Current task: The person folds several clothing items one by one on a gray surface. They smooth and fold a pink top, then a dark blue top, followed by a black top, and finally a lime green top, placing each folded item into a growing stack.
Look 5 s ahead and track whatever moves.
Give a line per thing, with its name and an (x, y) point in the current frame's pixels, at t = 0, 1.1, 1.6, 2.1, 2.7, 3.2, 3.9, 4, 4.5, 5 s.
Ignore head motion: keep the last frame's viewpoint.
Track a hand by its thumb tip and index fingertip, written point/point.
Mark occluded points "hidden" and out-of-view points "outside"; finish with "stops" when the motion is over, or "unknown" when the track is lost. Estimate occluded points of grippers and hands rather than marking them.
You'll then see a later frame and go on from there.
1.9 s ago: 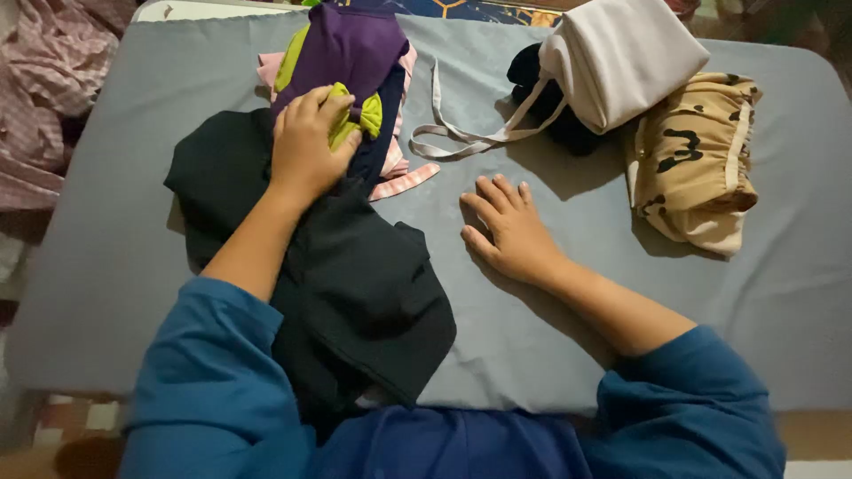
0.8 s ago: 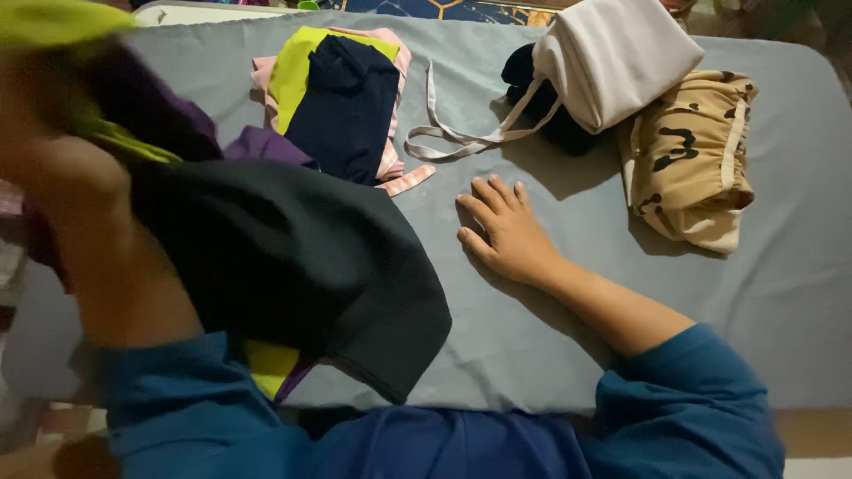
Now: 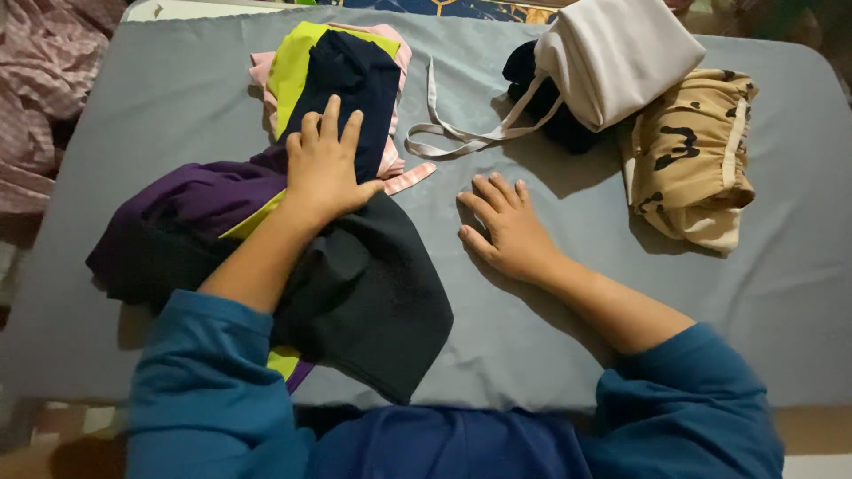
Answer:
black top: (353, 286) (353, 286) (282, 355) (305, 310) stops
dark blue top: (353, 93) (452, 241) (340, 303) (396, 298) stops
lime green top: (293, 67) (293, 67) (293, 67) (293, 67) (331, 89) (334, 85) (311, 250) (325, 240) (369, 234) (369, 234)
left hand: (377, 184)/(357, 114) (389, 254)/(434, 222) (321, 257)/(295, 245) (364, 186)/(343, 143) (349, 179)/(299, 150) (329, 155)/(324, 143) (300, 185)/(309, 189) (335, 176)/(341, 163) (390, 192)/(385, 161) (375, 192)/(357, 128)
right hand: (463, 231)/(460, 196) (475, 247)/(476, 178) (446, 322)/(418, 281) (439, 304)/(418, 277) (438, 304)/(422, 280) (436, 302)/(424, 279) (442, 302)/(429, 284) (440, 300)/(426, 282) stops

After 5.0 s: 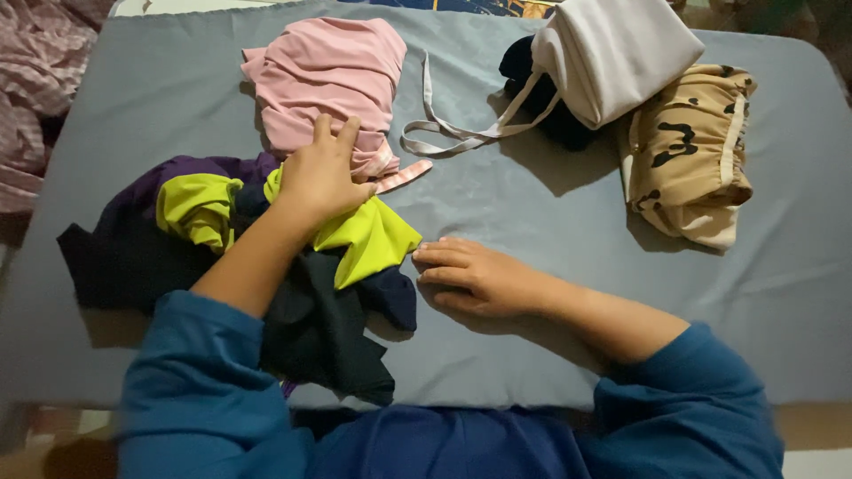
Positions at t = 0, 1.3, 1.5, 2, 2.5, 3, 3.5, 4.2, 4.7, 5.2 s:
lime green top: (365, 236) (365, 236) (365, 236) (365, 236) (365, 236) (365, 236) (365, 236) (365, 236) (333, 212) (337, 184)
pink top with plaid bodice: (329, 90) (330, 88) (341, 86) (439, 184) (517, 191) (500, 229) (489, 230) (509, 215) (497, 230) (485, 231)
left hand: (371, 191)/(352, 126) (357, 167)/(351, 151) (358, 141)/(346, 127) (456, 298)/(468, 289) (344, 86)/(324, 72) (292, 62)/(267, 42) (287, 43)/(265, 22) (378, 129)/(361, 103) (396, 225)/(359, 225) (400, 236)/(396, 214)
right hand: (432, 301)/(420, 278) (435, 297)/(420, 276) (442, 295)/(424, 275) (511, 204)/(495, 158) (520, 209)/(524, 142) (566, 197)/(564, 146) (577, 221)/(573, 174) (541, 196)/(531, 146) (539, 203)/(537, 149) (454, 276)/(458, 208)

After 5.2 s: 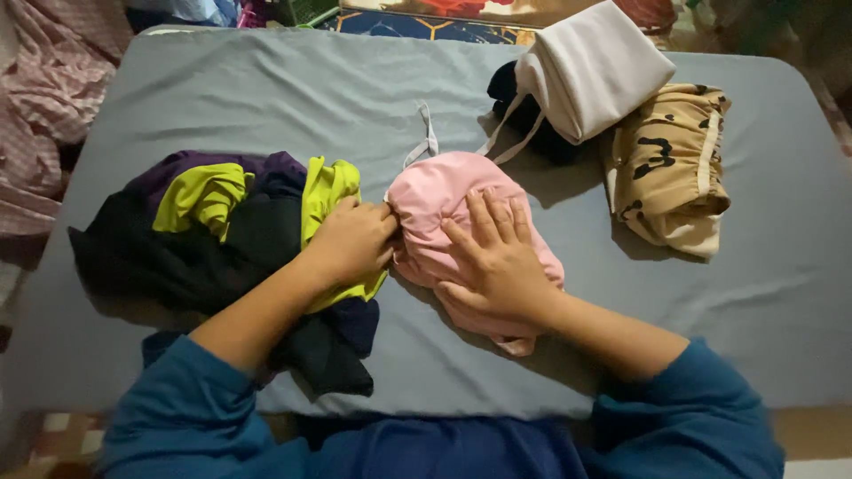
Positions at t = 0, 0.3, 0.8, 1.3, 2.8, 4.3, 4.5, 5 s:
pink top with plaid bodice: (469, 243) (469, 243) (469, 243) (469, 243) (509, 224) (463, 228) (460, 231) (443, 260)
left hand: (392, 250)/(388, 229) (394, 250)/(390, 227) (393, 249)/(389, 227) (393, 249)/(389, 226) (393, 249)/(417, 208) (427, 289)/(434, 275) (428, 269)/(439, 257) (413, 223)/(425, 210)
right hand: (442, 288)/(444, 222) (445, 286)/(444, 223) (445, 284)/(448, 225) (444, 282)/(446, 225) (545, 169)/(559, 137) (508, 223)/(497, 193) (510, 229)/(499, 199) (500, 255)/(482, 230)

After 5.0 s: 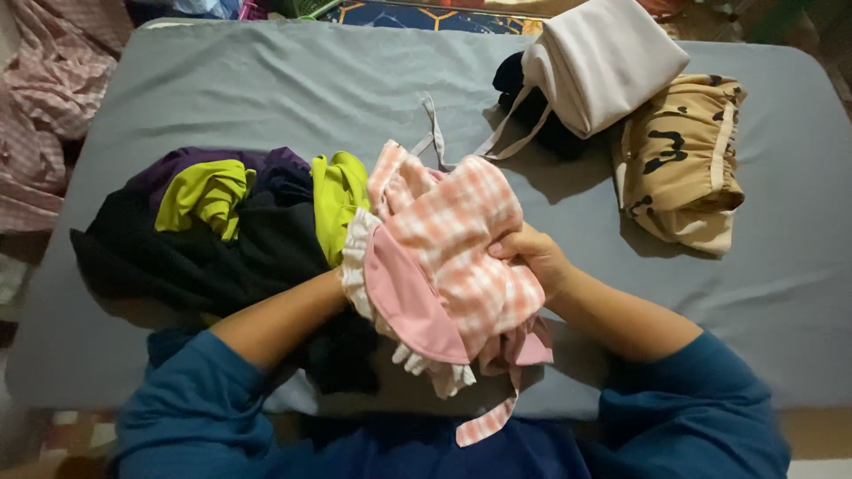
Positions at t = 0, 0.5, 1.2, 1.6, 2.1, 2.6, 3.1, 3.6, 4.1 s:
pink top with plaid bodice: (446, 259) (487, 213) (448, 250) (447, 252) (533, 231) (551, 227) (550, 218) (544, 210) (537, 206)
left hand: (416, 221)/(428, 207) (398, 234)/(407, 198) (378, 229)/(380, 192) (378, 229)/(379, 194) (379, 215)/(382, 166) (395, 292)/(408, 209) (375, 260)/(407, 202) (391, 206)/(372, 161) (390, 239)/(413, 216)
right hand: (504, 255)/(486, 229) (559, 192)/(550, 172) (472, 261)/(482, 189) (504, 247)/(485, 198) (765, 109)/(761, 97) (743, 115)/(769, 95) (504, 320)/(481, 262) (502, 277)/(493, 259) (511, 268)/(520, 267)

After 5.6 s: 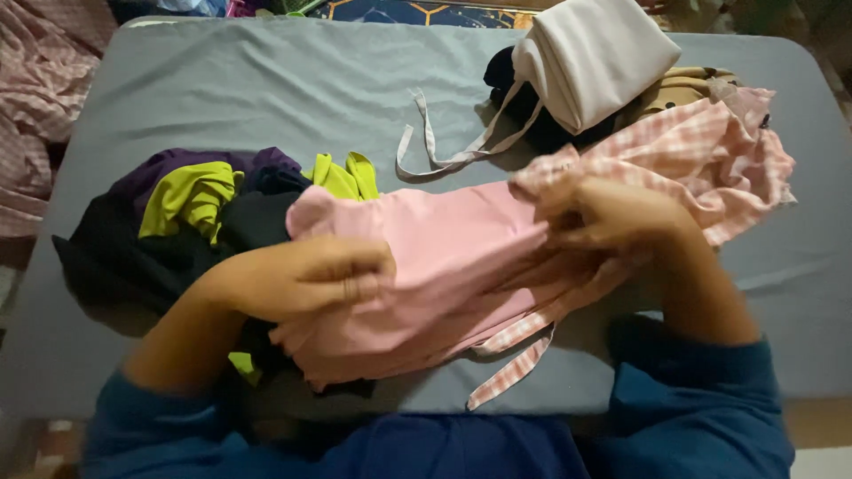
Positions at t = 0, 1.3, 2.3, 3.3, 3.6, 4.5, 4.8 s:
left hand: (368, 278)/(385, 282) (314, 213)/(296, 192) (373, 276)/(379, 258) (433, 315)/(459, 275) (429, 322)/(457, 275) stops
right hand: (559, 239)/(555, 235) (512, 214)/(508, 190) (516, 234)/(510, 221) (585, 175)/(580, 150) (738, 78)/(760, 91) (739, 120)/(762, 89) (740, 125)/(747, 95)

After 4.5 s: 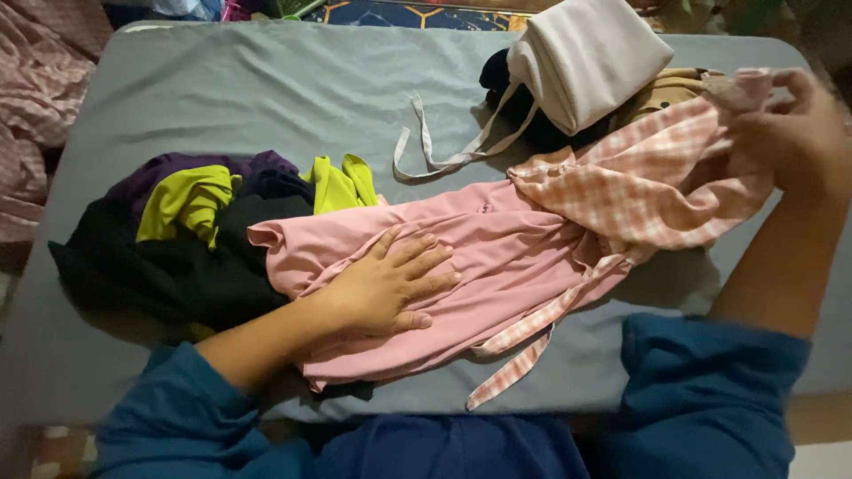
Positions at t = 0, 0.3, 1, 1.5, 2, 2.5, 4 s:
pink top with plaid bodice: (513, 246) (513, 247) (450, 272) (443, 272) (443, 272) (443, 272) (457, 262)
left hand: (428, 323)/(453, 276) (428, 324)/(455, 276) (428, 331)/(423, 288) (424, 305)/(430, 282) (455, 316)/(481, 307) (447, 327)/(465, 310) (442, 326)/(458, 306)
right hand: (732, 121)/(755, 90) (734, 126)/(740, 97) (488, 253)/(463, 198) (456, 282)/(448, 222) (458, 281)/(452, 224) (457, 279)/(449, 222) (526, 220)/(516, 177)

